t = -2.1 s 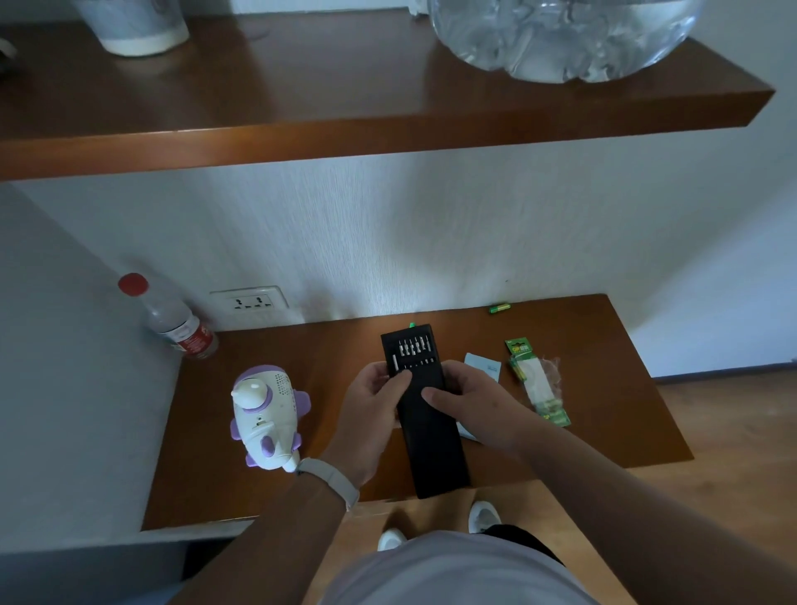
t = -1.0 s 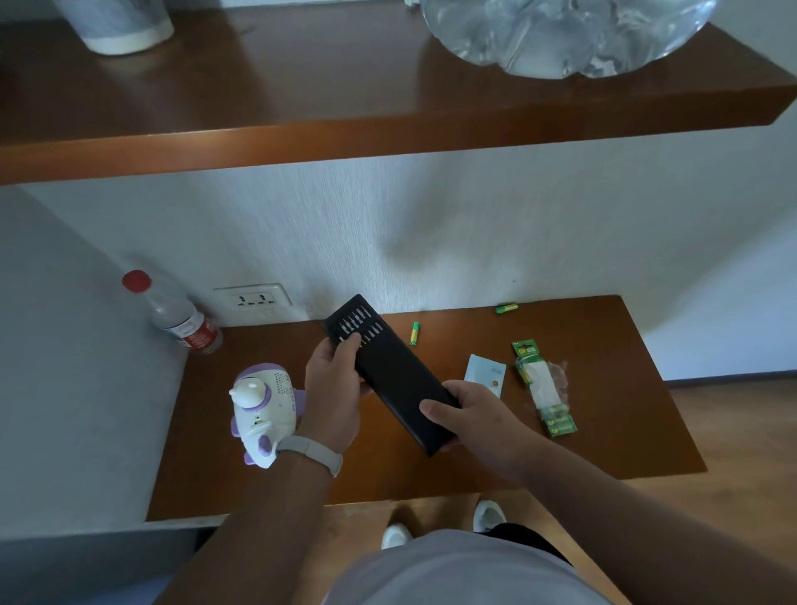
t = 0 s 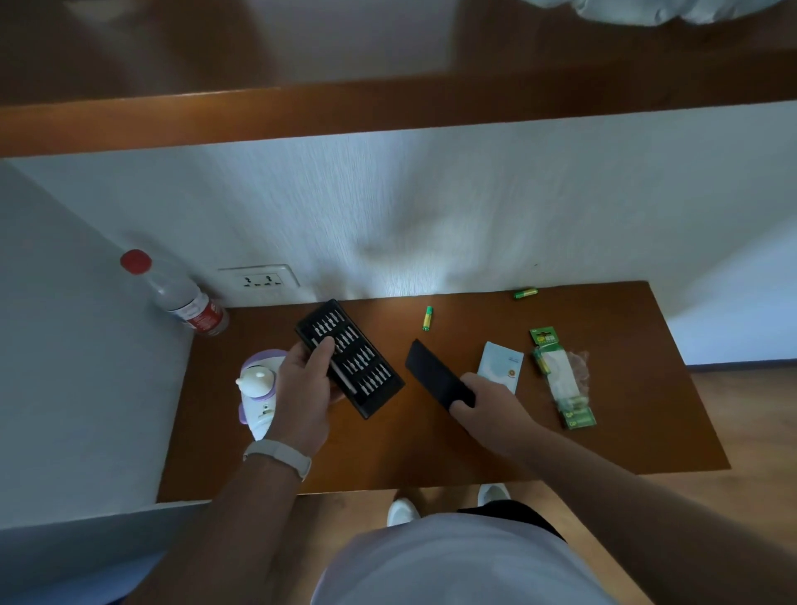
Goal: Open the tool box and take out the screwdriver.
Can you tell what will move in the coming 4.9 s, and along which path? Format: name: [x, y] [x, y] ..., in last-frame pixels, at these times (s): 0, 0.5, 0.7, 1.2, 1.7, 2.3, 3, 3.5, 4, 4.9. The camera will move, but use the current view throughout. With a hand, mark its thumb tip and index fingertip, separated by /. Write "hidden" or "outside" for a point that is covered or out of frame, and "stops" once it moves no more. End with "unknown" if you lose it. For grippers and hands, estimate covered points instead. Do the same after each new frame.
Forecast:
black screwdriver bit tray: [351, 358] [334, 384] [335, 389] [345, 391] [368, 379] [373, 403] [385, 422] [403, 421] [402, 422] [412, 424]
black tool box sleeve: [442, 378] [418, 363] [413, 372] [419, 370] hidden hidden hidden hidden hidden hidden
silver screwdriver handle: [342, 377] [326, 403] [327, 408] [337, 408] [354, 395] [356, 412] [368, 422] [387, 422] [387, 423] [394, 422]
left hand: [328, 340]/[334, 334] [312, 366]/[318, 361] [312, 370]/[318, 364] [325, 370]/[331, 364] [347, 359]/[358, 351] [352, 386]/[368, 371] [367, 400]/[381, 387] [386, 399]/[398, 383] [388, 400]/[401, 385] [396, 400]/[411, 391]
right hand: [453, 402]/[459, 407] [428, 390]/[428, 386] [413, 401]/[422, 386] [413, 394]/[427, 380] [384, 366]/[377, 354] [375, 390]/[365, 379] [381, 405]/[379, 400] [403, 414]/[408, 407] [406, 410]/[407, 406] [415, 407]/[411, 400]

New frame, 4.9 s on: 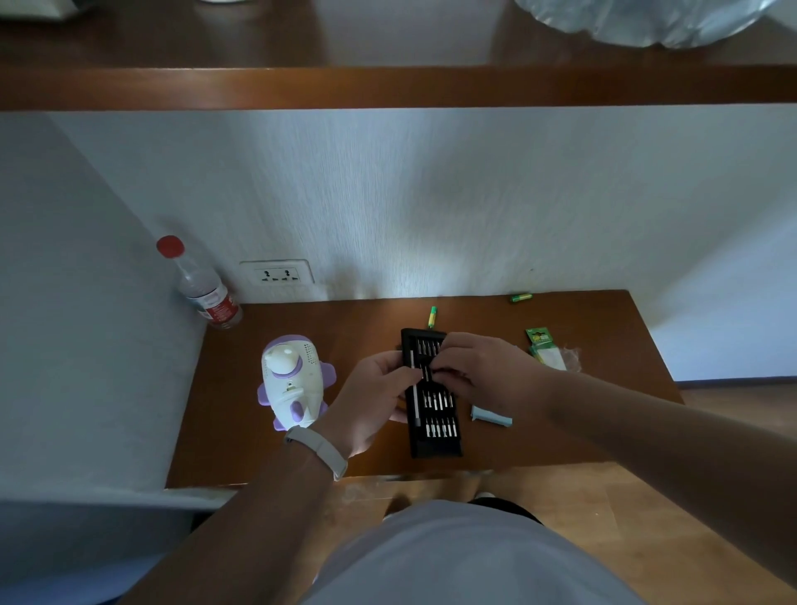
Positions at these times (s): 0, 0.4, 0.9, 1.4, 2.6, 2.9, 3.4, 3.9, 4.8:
black screwdriver bit tray: [431, 393] [436, 396] [437, 391] [463, 387] [538, 342] [562, 335] [578, 334] [573, 333] [554, 334]
silver screwdriver handle: [415, 392] [420, 394] [419, 390] [441, 387] [501, 347] [523, 343] [537, 348] [542, 363] [526, 365]
left hand: [416, 371]/[430, 364] [421, 373]/[434, 367] [419, 370]/[434, 362] [444, 367]/[459, 360] [502, 326]/[485, 301] [514, 324]/[504, 303] [530, 324]/[519, 309] [539, 335]/[524, 321] [525, 334]/[503, 313]
right hand: [437, 374]/[432, 370] [440, 379]/[442, 375] [440, 369]/[433, 370] [476, 355]/[472, 363] [520, 334]/[506, 330] [536, 328]/[524, 321] [545, 330]/[541, 326] [544, 330]/[541, 328] [529, 330]/[523, 330]

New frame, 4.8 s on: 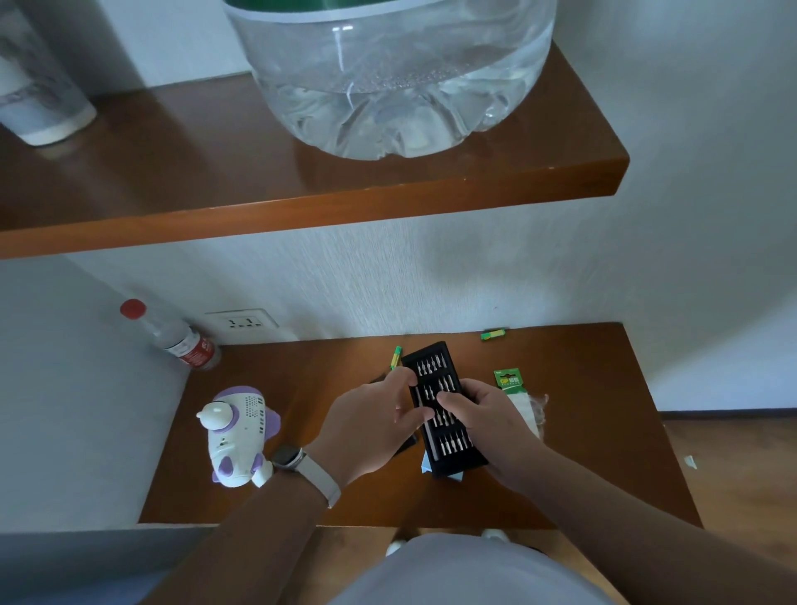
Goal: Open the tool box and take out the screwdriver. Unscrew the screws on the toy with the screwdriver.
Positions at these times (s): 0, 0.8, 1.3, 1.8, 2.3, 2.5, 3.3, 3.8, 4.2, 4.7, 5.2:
black screwdriver bit tray: [443, 409] [441, 411] [417, 421] [363, 430] [335, 433] [342, 431] stops
silver screwdriver handle: [428, 437] [421, 428] [398, 436] [299, 455] [262, 482] [251, 488] [298, 458] [382, 420] [424, 413] [440, 390] [456, 402]
left hand: [430, 402]/[417, 375] [427, 401]/[415, 389] [391, 410]/[393, 403] [283, 430]/[294, 427] [253, 457]/[259, 453] [244, 461]/[247, 460] [294, 430]/[302, 426] [386, 392]/[396, 394] [436, 381]/[450, 386] [444, 374]/[461, 378] [453, 396]/[464, 396]
right hand: [436, 396]/[429, 397] [434, 397]/[427, 397] [411, 405]/[405, 407] [355, 419]/[358, 432] [333, 426]/[343, 437] [343, 423]/[357, 431] [383, 416]/[361, 415] [430, 386]/[423, 389] [462, 367]/[456, 370] [462, 365]/[458, 369] [470, 387]/[469, 393]

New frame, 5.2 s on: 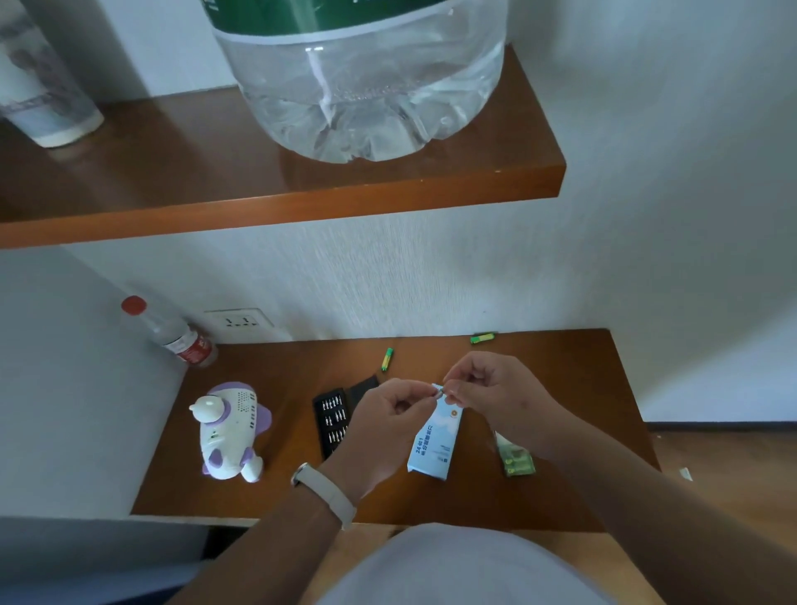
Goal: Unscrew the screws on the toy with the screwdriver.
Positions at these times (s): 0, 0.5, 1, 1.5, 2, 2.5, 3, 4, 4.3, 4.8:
silver screwdriver handle: [435, 397] [450, 428] [418, 439] [288, 399] [205, 413] [240, 403] [251, 396] [115, 379] [11, 416] outside
small screwdriver bit: [442, 390] [423, 394] [405, 396] [268, 379] [185, 401] [219, 384] [230, 376] [87, 365] outside outside
white and purple toy plane: [229, 430] [229, 430] [229, 430] [229, 430] [229, 430] [229, 430] [243, 430] [92, 377] [26, 384] outside
left hand: [432, 391]/[442, 392] [446, 417]/[462, 424] [409, 403]/[415, 411] [280, 387]/[284, 389] [180, 413]/[180, 412] [204, 412]/[217, 413] [227, 421]/[240, 415] [54, 370]/[107, 348] outside/[27, 353] outside
right hand: [449, 384]/[446, 389] [454, 412]/[456, 417] [418, 398]/[417, 395] [285, 406]/[284, 415] [218, 416]/[199, 433] [241, 406]/[230, 411] [249, 394]/[245, 399] [128, 379]/[102, 392] [15, 422]/outside outside

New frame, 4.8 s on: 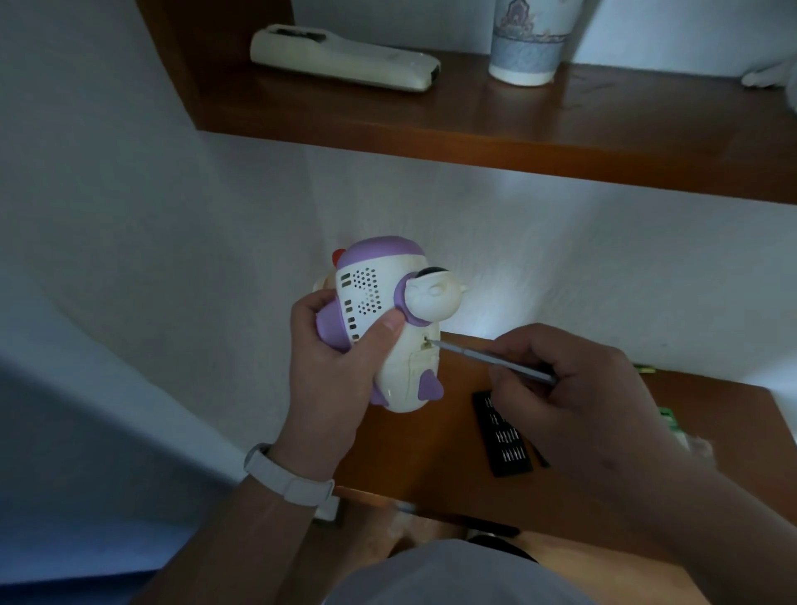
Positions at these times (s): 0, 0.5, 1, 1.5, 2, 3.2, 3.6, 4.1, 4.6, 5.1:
silver screwdriver handle: [501, 362] [496, 365] [500, 354] [513, 357] [531, 354] [639, 370] [727, 356] [781, 349] outside outside
small screwdriver bit: [433, 342] [430, 346] [443, 344] [458, 349] [476, 354] [579, 363] [662, 351] [720, 341] [758, 348] [769, 342]
white and purple toy plane: [390, 323] [387, 329] [393, 322] [408, 325] [427, 329] [523, 341] [606, 329] [649, 322] [683, 330] [711, 323]
left hand: [396, 314]/[343, 288] [393, 326]/[339, 292] [415, 329]/[350, 287] [433, 334]/[366, 292] [451, 335]/[386, 293] [550, 339]/[462, 297] [632, 328]/[531, 290] [668, 315]/[569, 286] [703, 324]/[599, 297] [727, 319]/[637, 291]
right hand: [491, 375]/[481, 377] [481, 373]/[472, 372] [478, 355]/[491, 373] [491, 359]/[509, 376] [503, 340]/[540, 375] [614, 377]/[630, 384] [711, 350]/[712, 371] [769, 343]/[784, 375] outside/[792, 367] outside

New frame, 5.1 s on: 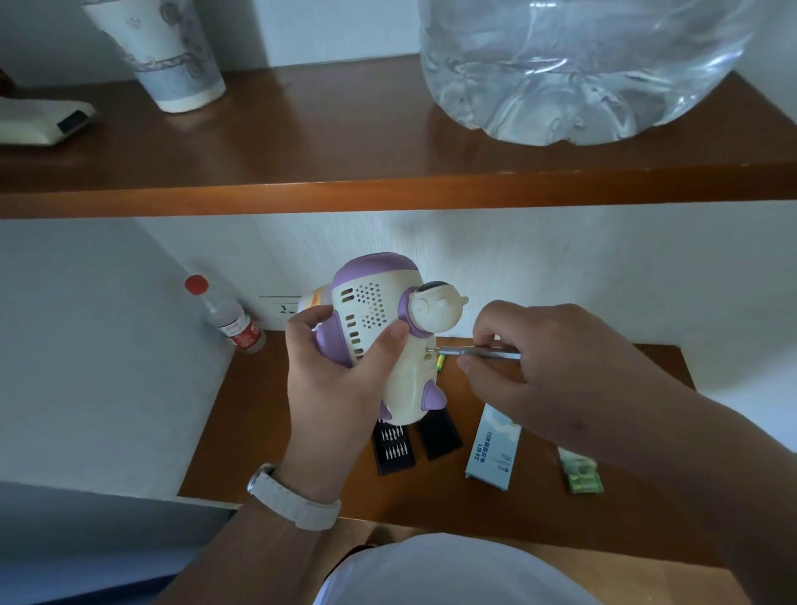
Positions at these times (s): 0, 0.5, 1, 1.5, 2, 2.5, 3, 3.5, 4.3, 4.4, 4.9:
silver screwdriver handle: [486, 353] [484, 349] [477, 352] [475, 349] [499, 348] [505, 361] [476, 340] [448, 347] [443, 369] [443, 367] [448, 389]
small screwdriver bit: [436, 351] [435, 348] [424, 352] [425, 350] [443, 342] [491, 317] [472, 310] [442, 320] [437, 348] [438, 346] [439, 375]
white and purple toy plane: [385, 337] [383, 335] [374, 339] [375, 337] [384, 336] [390, 332] [389, 334] [370, 348] [380, 380] [381, 381] [358, 399]
left hand: [402, 330]/[341, 307] [410, 321]/[341, 304] [389, 334]/[331, 308] [391, 329]/[333, 305] [398, 327]/[341, 304] [402, 317]/[350, 305] [406, 324]/[349, 306] [402, 336]/[336, 326] [398, 366]/[349, 360] [398, 367]/[350, 362] [357, 381]/[331, 384]
right hand: [458, 349]/[485, 359] [454, 344]/[486, 357] [448, 343]/[487, 369] [443, 345]/[471, 362] [480, 344]/[500, 361] [492, 361]/[491, 368] [437, 346]/[437, 348] [413, 353]/[423, 367] [418, 381]/[415, 389] [421, 383]/[418, 391] [437, 405]/[443, 411]

